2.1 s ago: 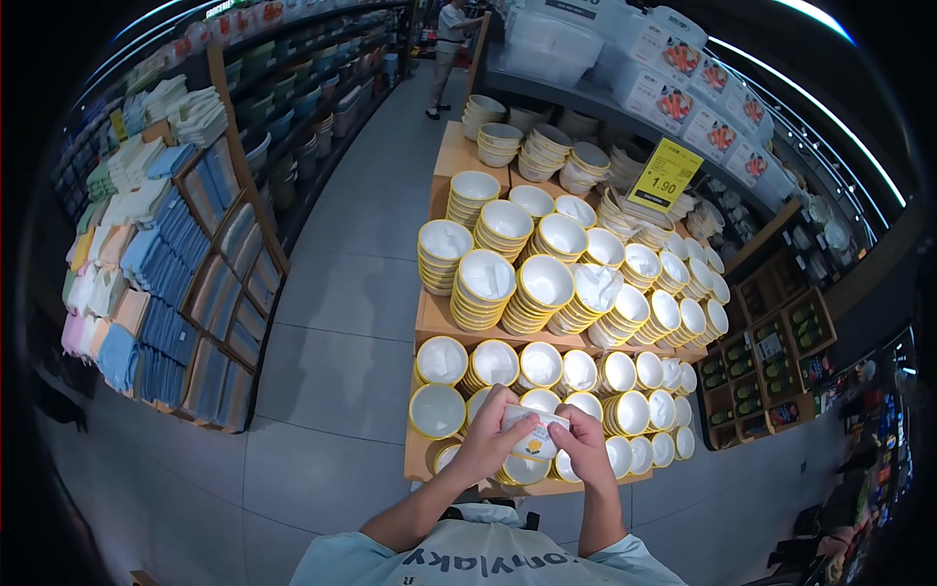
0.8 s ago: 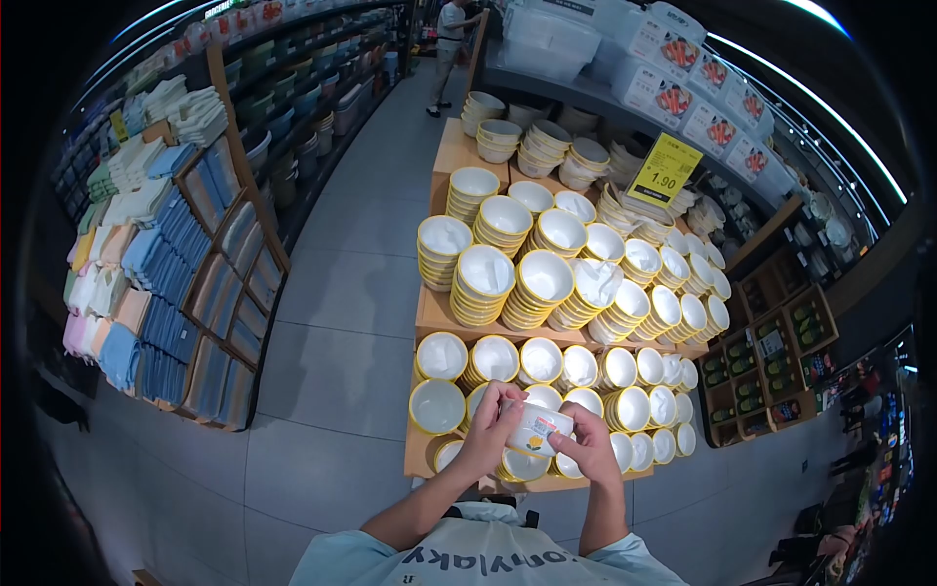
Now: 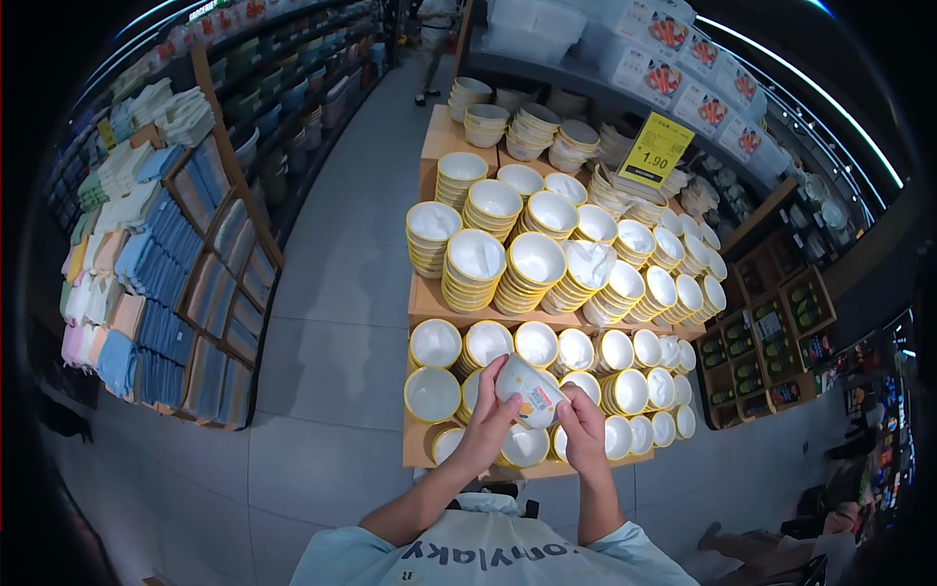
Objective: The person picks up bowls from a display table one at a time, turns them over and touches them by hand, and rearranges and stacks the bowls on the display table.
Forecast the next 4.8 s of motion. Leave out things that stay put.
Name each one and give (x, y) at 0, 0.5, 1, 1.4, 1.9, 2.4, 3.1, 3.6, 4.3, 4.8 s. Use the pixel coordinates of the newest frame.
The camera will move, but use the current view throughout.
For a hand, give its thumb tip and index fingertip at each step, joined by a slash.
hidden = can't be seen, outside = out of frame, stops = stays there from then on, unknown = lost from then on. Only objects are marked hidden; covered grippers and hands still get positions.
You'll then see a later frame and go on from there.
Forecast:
white bowl with yellow rim: (529, 391) (523, 378) (492, 428) (512, 408) (488, 390) stops
white bowl with yellow rim: (536, 343) (536, 343) (536, 343) (536, 343) (536, 343) (536, 343) (536, 343) (535, 341) (543, 335) (541, 382)
left hand: (523, 399)/(506, 360) (489, 387)/(494, 366) (479, 437)/(474, 409) (470, 427)/(462, 408) (424, 418)/(414, 400) (423, 419)/(414, 402) (427, 415)/(422, 399) (428, 415)/(423, 400) (420, 418)/(411, 400) (550, 419)/(528, 341)
right hand: (558, 405)/(549, 408) (519, 417)/(521, 406) (478, 469)/(504, 400) (497, 440)/(521, 384) (479, 418)/(496, 372) (477, 418)/(493, 376) (528, 386)/(550, 362) (531, 360)/(557, 329) (528, 358)/(554, 321) (556, 426)/(546, 368)

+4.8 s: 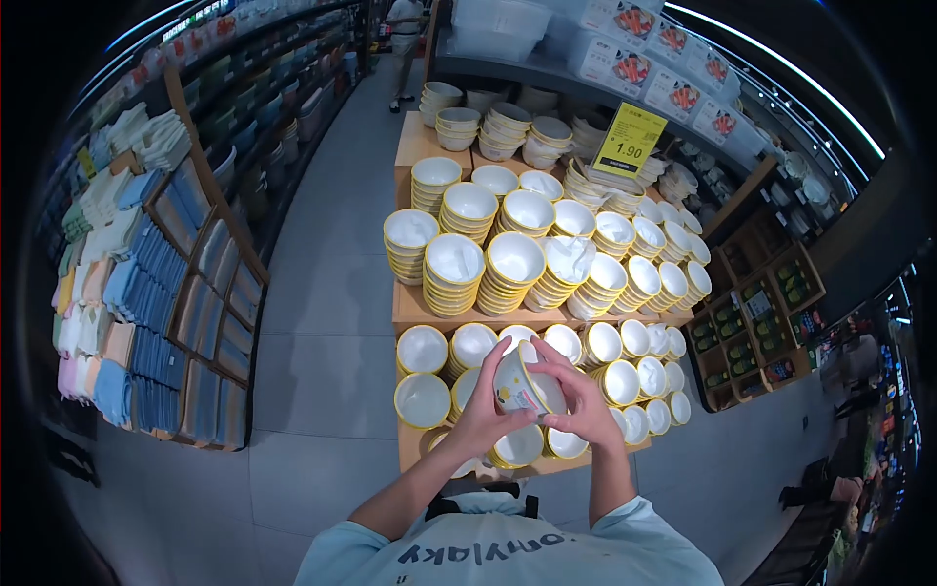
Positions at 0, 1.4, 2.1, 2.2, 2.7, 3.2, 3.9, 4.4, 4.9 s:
white bowl with yellow rim: (524, 381) (601, 389) (595, 381) (597, 381) (579, 386) (539, 403) (519, 395) (471, 386) (529, 235)
left hand: (537, 417)/(509, 341) (587, 405)/(573, 358) (592, 406)/(567, 348) (593, 407)/(567, 349) (553, 394)/(555, 367) (521, 420)/(516, 375) (503, 410)/(493, 372) (464, 402)/(449, 367) (409, 381)/(407, 364)
right hand: (543, 423)/(529, 367) (622, 402)/(623, 403) (604, 397)/(614, 392) (610, 397)/(614, 393) (574, 414)/(582, 412) (526, 448)/(551, 380) (514, 440)/(520, 378) (479, 434)/(459, 359) (513, 264)/(536, 219)

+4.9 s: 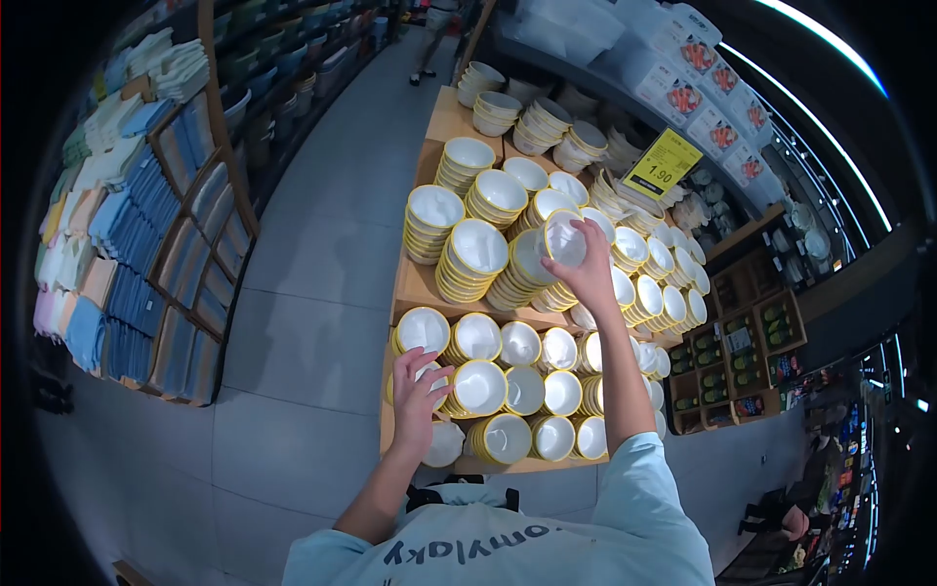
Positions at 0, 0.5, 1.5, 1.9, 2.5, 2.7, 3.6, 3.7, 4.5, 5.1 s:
white bowl with yellow rim: (567, 239) (554, 151) (524, 164) stops
left hand: (426, 369)/(422, 350) (414, 382)/(410, 362) (385, 360)/(380, 346) (383, 360)/(379, 347) (388, 359)/(384, 347) (398, 358)/(393, 345) (432, 386)/(431, 376) (422, 387)/(420, 377) (424, 383)/(425, 373) (428, 385)/(429, 374)
right hand: (545, 265)/(575, 224) (539, 161)/(562, 143) (510, 178)/(528, 158) (510, 180)/(527, 159) (567, 130)/(583, 121) (631, 195)/(643, 180) (505, 357)/(511, 355) (503, 355)/(508, 357) (503, 356)/(507, 354) (505, 357)/(528, 327)

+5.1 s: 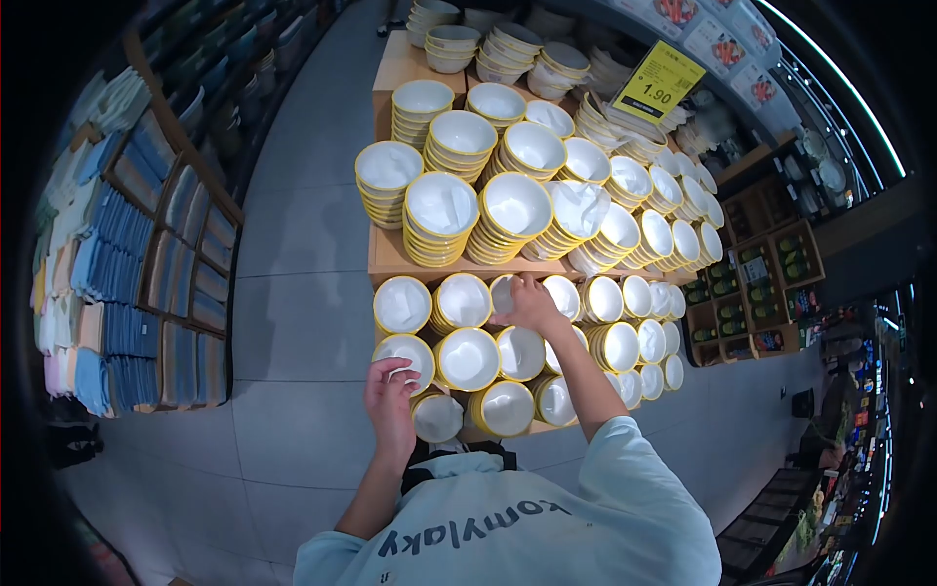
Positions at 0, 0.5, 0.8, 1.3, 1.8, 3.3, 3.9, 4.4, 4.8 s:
right hand: (495, 320)/(519, 282) (496, 318)/(517, 283) (497, 319)/(516, 281) (495, 322)/(516, 285) (525, 307)/(545, 302) (782, 578)/(778, 554) (794, 533)/(800, 508) (681, 402)/(679, 400) (674, 399)/(674, 397)

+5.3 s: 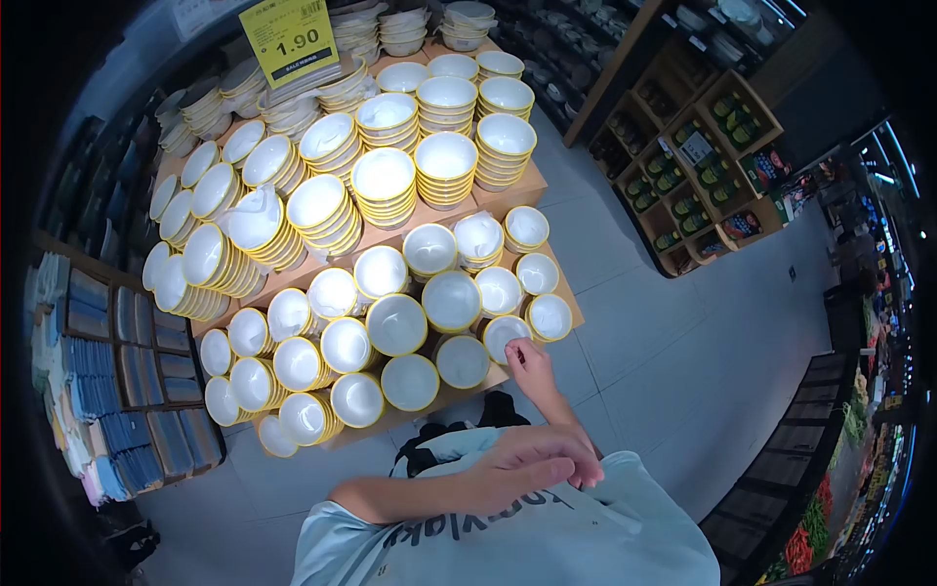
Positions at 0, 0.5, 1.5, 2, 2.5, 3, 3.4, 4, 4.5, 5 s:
white bowl with yellow rim: (346, 344) (346, 344) (346, 344) (342, 349) (338, 347) (317, 404) (351, 388) (398, 386) (399, 394) (393, 393)
left hand: (568, 470)/(596, 474) (584, 349)/(589, 349) (454, 399)/(462, 395) (418, 408)/(428, 403) (397, 411)/(400, 404) (334, 423)/(261, 404) (372, 403)/(297, 400) (430, 397)/(342, 391) stops
right hand: (510, 350)/(512, 347) (516, 294)/(518, 281) (357, 371)/(319, 353) (367, 369)/(318, 347) (362, 361)/(314, 343) (350, 414)/(276, 388) (370, 386)/(364, 377) (421, 379)/(422, 371) (432, 376)/(426, 377) (421, 374)/(409, 376)

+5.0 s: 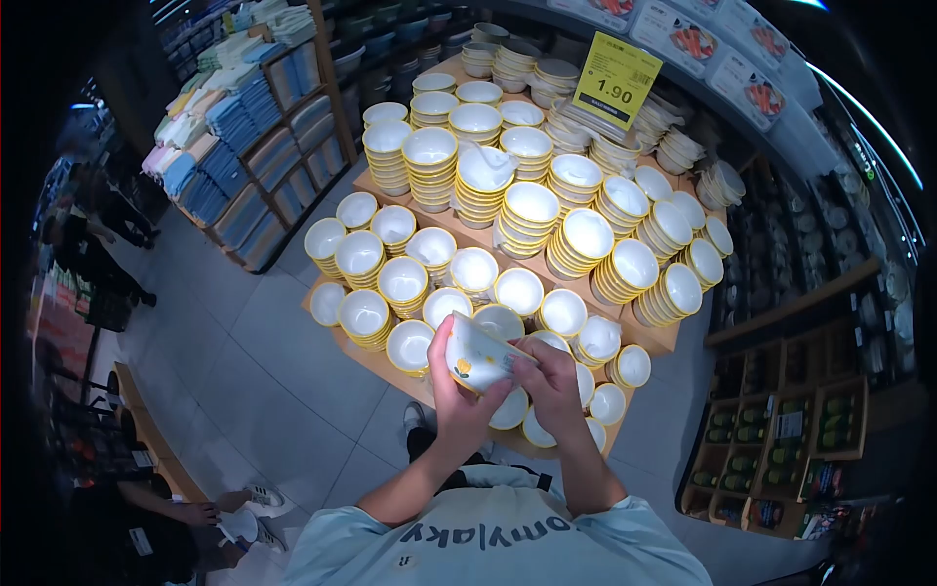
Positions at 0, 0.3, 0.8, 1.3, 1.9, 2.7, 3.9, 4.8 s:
white bowl with yellow rim: (482, 355) (471, 349) (464, 354) (473, 394) (438, 387) (386, 331) stops
white bowl with yellow rim: (498, 324) (498, 324) (498, 324) (498, 324) (498, 324) (498, 324) (494, 326) (437, 313)
left hand: (509, 382)/(452, 320) (489, 369)/(438, 312) (473, 369)/(435, 324) (464, 401)/(467, 370) (421, 390)/(426, 372) (334, 343)/(342, 341) (360, 341)/(366, 340) (402, 325)/(426, 268)
right hand: (517, 362)/(504, 357) (507, 366)/(500, 362) (497, 361)/(496, 367) (468, 437)/(480, 370) (438, 428)/(439, 363) (389, 363)/(397, 314) (461, 340)/(497, 296) (425, 317)/(427, 281)

